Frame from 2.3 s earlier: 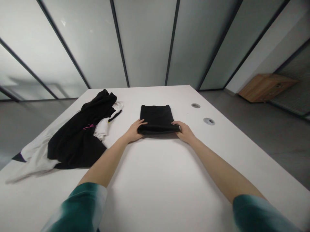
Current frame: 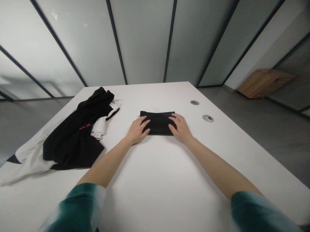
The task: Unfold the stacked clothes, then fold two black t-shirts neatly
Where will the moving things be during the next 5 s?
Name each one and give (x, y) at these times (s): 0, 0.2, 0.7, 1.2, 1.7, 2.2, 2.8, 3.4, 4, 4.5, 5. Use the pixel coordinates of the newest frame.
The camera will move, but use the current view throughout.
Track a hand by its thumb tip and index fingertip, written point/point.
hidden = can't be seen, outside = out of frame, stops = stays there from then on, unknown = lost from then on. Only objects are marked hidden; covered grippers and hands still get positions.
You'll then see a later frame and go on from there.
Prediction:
plain black folded t-shirt: (158, 123) (158, 122) (168, 115) (192, 110) (207, 110) (209, 109) (214, 111) stops
black t-shirt with pink lettering: (79, 130) (79, 130) (79, 130) (79, 130) (79, 130) (79, 130) (79, 130) (79, 130) (79, 130) (73, 125) (81, 119)
left hand: (149, 130)/(150, 121) (151, 134)/(153, 125) (141, 123)/(141, 117) (141, 123)/(141, 119) (141, 124)/(142, 121) (142, 125)/(143, 122) (144, 128)/(140, 120) (144, 128)/(139, 121) (134, 122)/(132, 117) (100, 113)/(89, 106) (46, 70)/(62, 67)
right hand: (169, 126)/(167, 119) (163, 134)/(161, 126) (170, 126)/(170, 119) (187, 121)/(185, 115) (202, 120)/(201, 115) (200, 117)/(203, 111) (171, 128)/(174, 119) (167, 126)/(171, 120) (170, 125)/(168, 122) stops

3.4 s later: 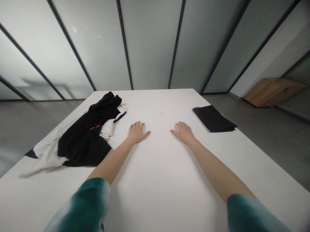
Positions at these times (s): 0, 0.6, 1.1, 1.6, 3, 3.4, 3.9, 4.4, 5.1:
black t-shirt with pink lettering: (89, 131) (89, 131) (85, 125) (94, 120) (145, 137) (147, 140) (155, 132) (154, 134) (152, 116)
left hand: (149, 131)/(144, 124) (140, 125)/(138, 120) (109, 115)/(99, 109) (69, 76)/(82, 74) (155, 120)/(153, 113) (157, 126)/(155, 125) (151, 104)/(147, 105) (134, 121)/(132, 121) (141, 111)/(135, 104)
right hand: (172, 131)/(175, 125) (174, 130)/(173, 127) (174, 129)/(173, 127) (174, 129)/(173, 127) (167, 127)/(164, 127) (173, 138)/(173, 133) (186, 110)/(188, 109) (205, 119)/(203, 119) (171, 118)/(169, 112)

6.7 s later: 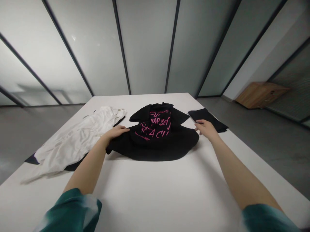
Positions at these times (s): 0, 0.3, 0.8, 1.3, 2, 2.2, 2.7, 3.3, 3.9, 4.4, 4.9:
black t-shirt with pink lettering: (156, 132) (157, 132) (157, 133) (159, 134) (155, 133) (155, 134) (157, 132) (160, 135) (159, 142) (159, 142) (159, 145)
left hand: (131, 131)/(129, 133) (139, 133)/(141, 124) (139, 133)/(135, 137) (150, 126)/(144, 122) (140, 121)/(135, 118) (141, 122)/(135, 118) (138, 134)/(134, 132) (127, 149)/(128, 148) (146, 131)/(142, 124) (144, 128)/(136, 127) (146, 128)/(145, 126)
right hand: (194, 125)/(192, 123) (176, 130)/(175, 126) (182, 131)/(186, 134) (173, 126)/(174, 120) (167, 117)/(172, 113) (167, 117)/(172, 113) (186, 131)/(190, 132) (205, 139)/(201, 131) (177, 133)/(177, 127) (183, 124)/(183, 122) (182, 113)/(185, 115)

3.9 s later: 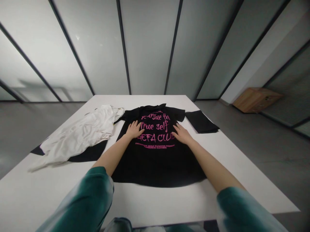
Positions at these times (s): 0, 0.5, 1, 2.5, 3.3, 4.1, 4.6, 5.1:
left hand: (144, 130)/(141, 123) (142, 126)/(135, 125) (144, 126)/(143, 125) (146, 127)/(144, 122) (150, 131)/(144, 123) stops
right hand: (173, 133)/(173, 127) (179, 124)/(179, 123) (179, 114)/(182, 117) unknown

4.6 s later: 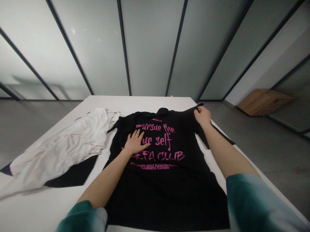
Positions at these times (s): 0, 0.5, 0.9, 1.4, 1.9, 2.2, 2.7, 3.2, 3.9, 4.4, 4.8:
black t-shirt with pink lettering: (159, 157) (155, 157) (155, 157) (154, 157) (153, 155) stops
right hand: (195, 111)/(195, 109) (164, 128)/(164, 128) (167, 132)/(170, 127) (171, 135)/(169, 136) (174, 133)/(171, 134) (173, 133)/(171, 135) (173, 133)/(170, 135) (172, 133)/(170, 135) (168, 136)/(169, 131) stops

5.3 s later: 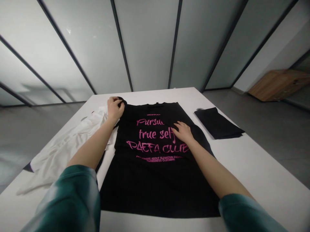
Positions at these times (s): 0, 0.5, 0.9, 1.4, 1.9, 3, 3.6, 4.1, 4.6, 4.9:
left hand: (122, 104)/(123, 103) (144, 122)/(144, 118) (146, 119)/(144, 119) (141, 123)/(139, 118) (141, 125)/(138, 120) (138, 110)/(139, 107) (138, 117)/(135, 112) (141, 133)/(136, 126) unknown
right hand: (172, 129)/(173, 124) (172, 128)/(173, 124) (172, 129)/(173, 124) (174, 126)/(174, 123) (189, 121)/(187, 119) (187, 126)/(185, 124) (187, 126)/(185, 124) (186, 124)/(185, 121) (180, 133)/(181, 126) (180, 133)/(181, 126)

